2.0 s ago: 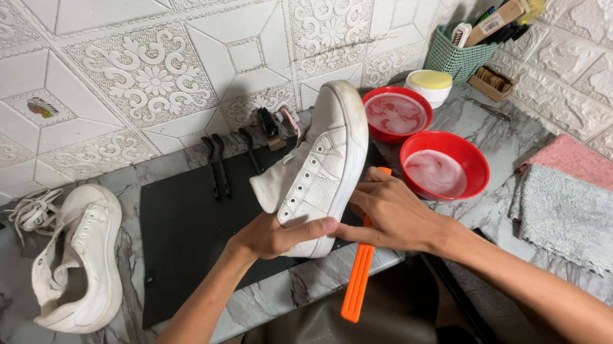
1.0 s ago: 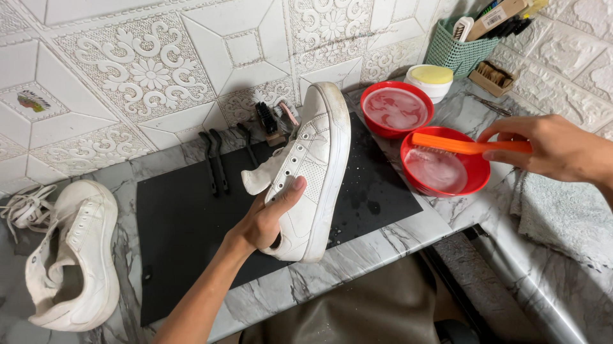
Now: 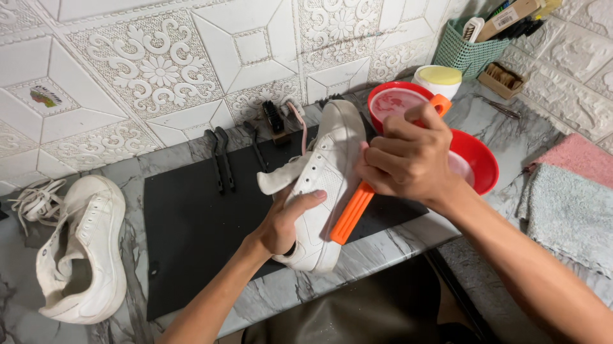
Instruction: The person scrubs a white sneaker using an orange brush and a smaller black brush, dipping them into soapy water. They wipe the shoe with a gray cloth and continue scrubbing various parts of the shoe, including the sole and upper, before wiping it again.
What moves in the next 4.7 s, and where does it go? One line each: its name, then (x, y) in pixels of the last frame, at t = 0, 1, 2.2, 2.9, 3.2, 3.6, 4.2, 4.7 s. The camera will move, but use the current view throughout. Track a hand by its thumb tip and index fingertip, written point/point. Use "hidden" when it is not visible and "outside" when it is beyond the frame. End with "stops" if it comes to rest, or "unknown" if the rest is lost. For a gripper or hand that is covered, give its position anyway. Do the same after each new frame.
white sneaker: (321, 186) (313, 178) (312, 182) (309, 183) (300, 172) (304, 174) (303, 169) (304, 168)
orange brush: (388, 170) (417, 122) (423, 108) (391, 155) (365, 211) (385, 153) (364, 192) (383, 153)
left hand: (323, 192)/(340, 158) (300, 193)/(303, 169) (295, 200)/(301, 174) (298, 194)/(298, 168) (291, 191)/(291, 167) (292, 188)/(292, 165) (311, 180)/(307, 149) (297, 184)/(292, 158)
right hand: (359, 141)/(387, 168) (415, 91)/(430, 127) (416, 80)/(434, 120) (377, 130)/(400, 158) (345, 189)/(368, 211) (363, 130)/(389, 153) (337, 190)/(362, 191) (358, 135)/(383, 156)

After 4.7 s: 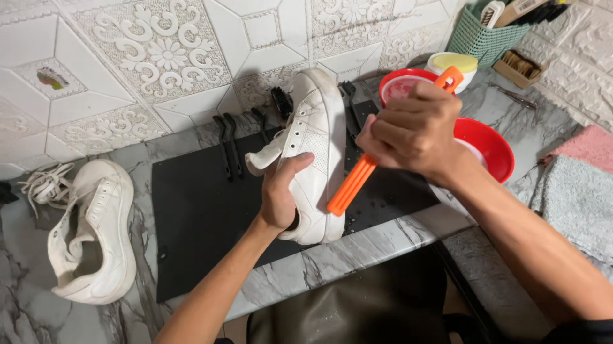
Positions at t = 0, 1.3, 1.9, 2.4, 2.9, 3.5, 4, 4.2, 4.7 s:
white sneaker: (310, 158) (307, 161) (308, 157) (304, 156) (306, 156) (315, 164) (320, 170) (317, 153) (310, 160)
orange brush: (395, 141) (356, 185) (382, 142) (361, 172) (359, 196) (380, 158) (389, 128) (351, 205) (392, 155)
left hand: (303, 174)/(298, 148) (307, 174)/(315, 165) (303, 176)/(305, 158) (302, 168)/(303, 150) (306, 174)/(301, 152) (310, 170)/(318, 179) (316, 172)/(327, 174) (312, 194)/(326, 171) (297, 177)/(297, 154)
right hand: (369, 122)/(394, 145) (329, 176)/(349, 188) (354, 125)/(379, 143) (335, 174)/(357, 175) (332, 185)/(354, 200) (363, 128)/(377, 164) (355, 104)/(381, 130) (304, 200)/(327, 207) (367, 127)/(390, 154)

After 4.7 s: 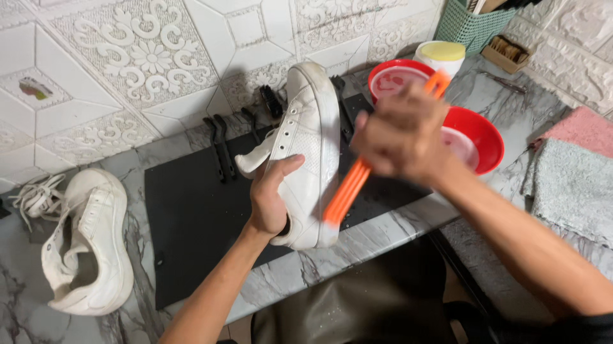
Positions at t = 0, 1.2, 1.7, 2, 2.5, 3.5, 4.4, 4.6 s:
white sneaker: (304, 157) (308, 159) (309, 161) (305, 160) (303, 156) (308, 161) (275, 145) (273, 146)
orange brush: (385, 148) (371, 189) (363, 203) (357, 217) (370, 191) (395, 150) (371, 146) (371, 157)
left hand: (292, 174)/(291, 151) (294, 177)/(293, 152) (296, 181)/(298, 156) (294, 178)/(290, 152) (290, 176)/(284, 148) (297, 176)/(292, 150) (254, 151)/(255, 132) (262, 141)/(258, 126)
right hand: (359, 121)/(383, 147) (353, 165)/(369, 196) (338, 178)/(359, 210) (333, 211)/(352, 225) (354, 178)/(359, 181) (384, 121)/(401, 150) (379, 158)/(379, 145) (377, 167)/(375, 148)

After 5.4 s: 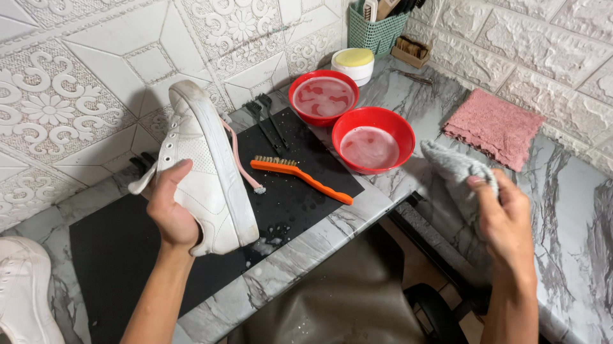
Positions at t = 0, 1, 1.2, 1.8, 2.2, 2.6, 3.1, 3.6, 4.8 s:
white sneaker: (204, 169) (201, 169) (192, 168) (193, 167) (199, 166) (198, 170) (193, 165) (214, 147) (199, 145)
orange brush: (301, 176) (301, 176) (301, 176) (301, 176) (301, 176) (301, 176) (301, 176) (297, 175) (347, 90)
gray cloth: (463, 180) (200, 269) (316, 220) (312, 283) (462, 145) (387, 191) stops
left hand: (178, 168)/(187, 164) (184, 183)/(194, 176) (174, 182)/(177, 171) (185, 187)/(190, 176) (182, 183)/(193, 170) (183, 174)/(192, 170) (204, 175)/(205, 155) (233, 180)/(230, 160) (239, 188)/(223, 185)
right hand: (474, 180)/(466, 185) (277, 296)/(246, 282) (359, 178)/(359, 193) (366, 245)/(351, 236) (460, 142)/(472, 127) (295, 254)/(291, 208) (248, 229)/(251, 186) (287, 190)/(302, 166) (346, 80)/(355, 81)

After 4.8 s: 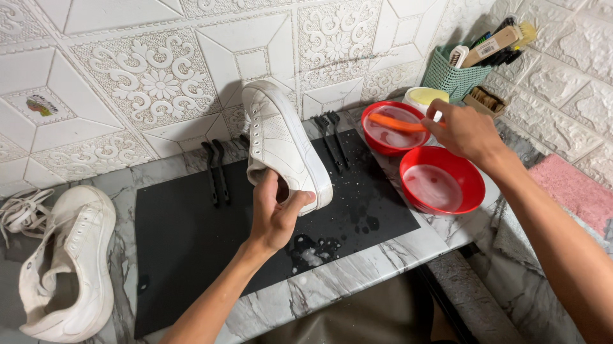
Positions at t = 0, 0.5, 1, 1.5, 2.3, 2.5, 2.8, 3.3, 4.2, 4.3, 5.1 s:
white sneaker: (284, 147) (275, 145) (279, 147) (292, 147) (318, 163) (318, 165) (316, 164) stops
orange brush: (420, 127) (468, 165) (470, 184) (433, 179) (394, 168) (400, 151) (395, 155) (397, 151) (382, 198) (399, 165) (400, 156)
left hand: (309, 195)/(295, 189) (304, 189)/(287, 185) (301, 189)/(289, 183) (308, 197)/(293, 196) (334, 210)/(326, 205) (333, 209)/(326, 208) (331, 209)/(324, 209) (329, 207)/(319, 208) (326, 210)/(315, 208) (325, 208)/(314, 208) (329, 210)/(323, 207)
right hand: (423, 118)/(430, 120) (478, 165)/(495, 159) (484, 189)/(498, 190) (459, 188)/(439, 174) (378, 146)/(401, 168) (384, 128)/(405, 147) (379, 133)/(401, 151) (381, 127)/(401, 150) (370, 163)/(391, 180) (396, 140)/(409, 158) (394, 126)/(411, 149)

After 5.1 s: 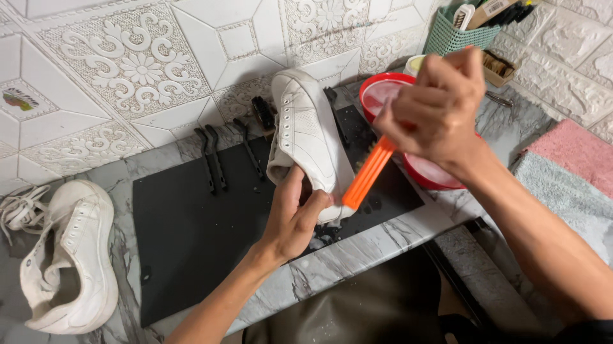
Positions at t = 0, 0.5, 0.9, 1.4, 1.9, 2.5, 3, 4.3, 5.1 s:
white sneaker: (309, 143) (282, 133) (258, 131) (244, 127) (280, 136) (294, 143) (303, 151) stops
orange brush: (399, 132) (386, 108) (353, 208) (375, 216) (485, 162) (469, 172) (465, 133) (387, 173) (404, 144)
left hand: (327, 193)/(321, 191) (302, 177)/(298, 164) (291, 176)/(283, 151) (271, 167)/(256, 133) (302, 174)/(297, 149) (310, 174)/(308, 132) (314, 178)/(315, 135) (327, 188)/(323, 148) (325, 185)/(316, 136)
right hand: (392, 99)/(412, 124) (384, 121)/(392, 124) (355, 210)/(362, 229) (370, 219)/(377, 227) (482, 172)/(488, 159) (474, 176)/(473, 169) (471, 155)/(462, 133) (354, 202)/(371, 182) (371, 184)/(383, 157)

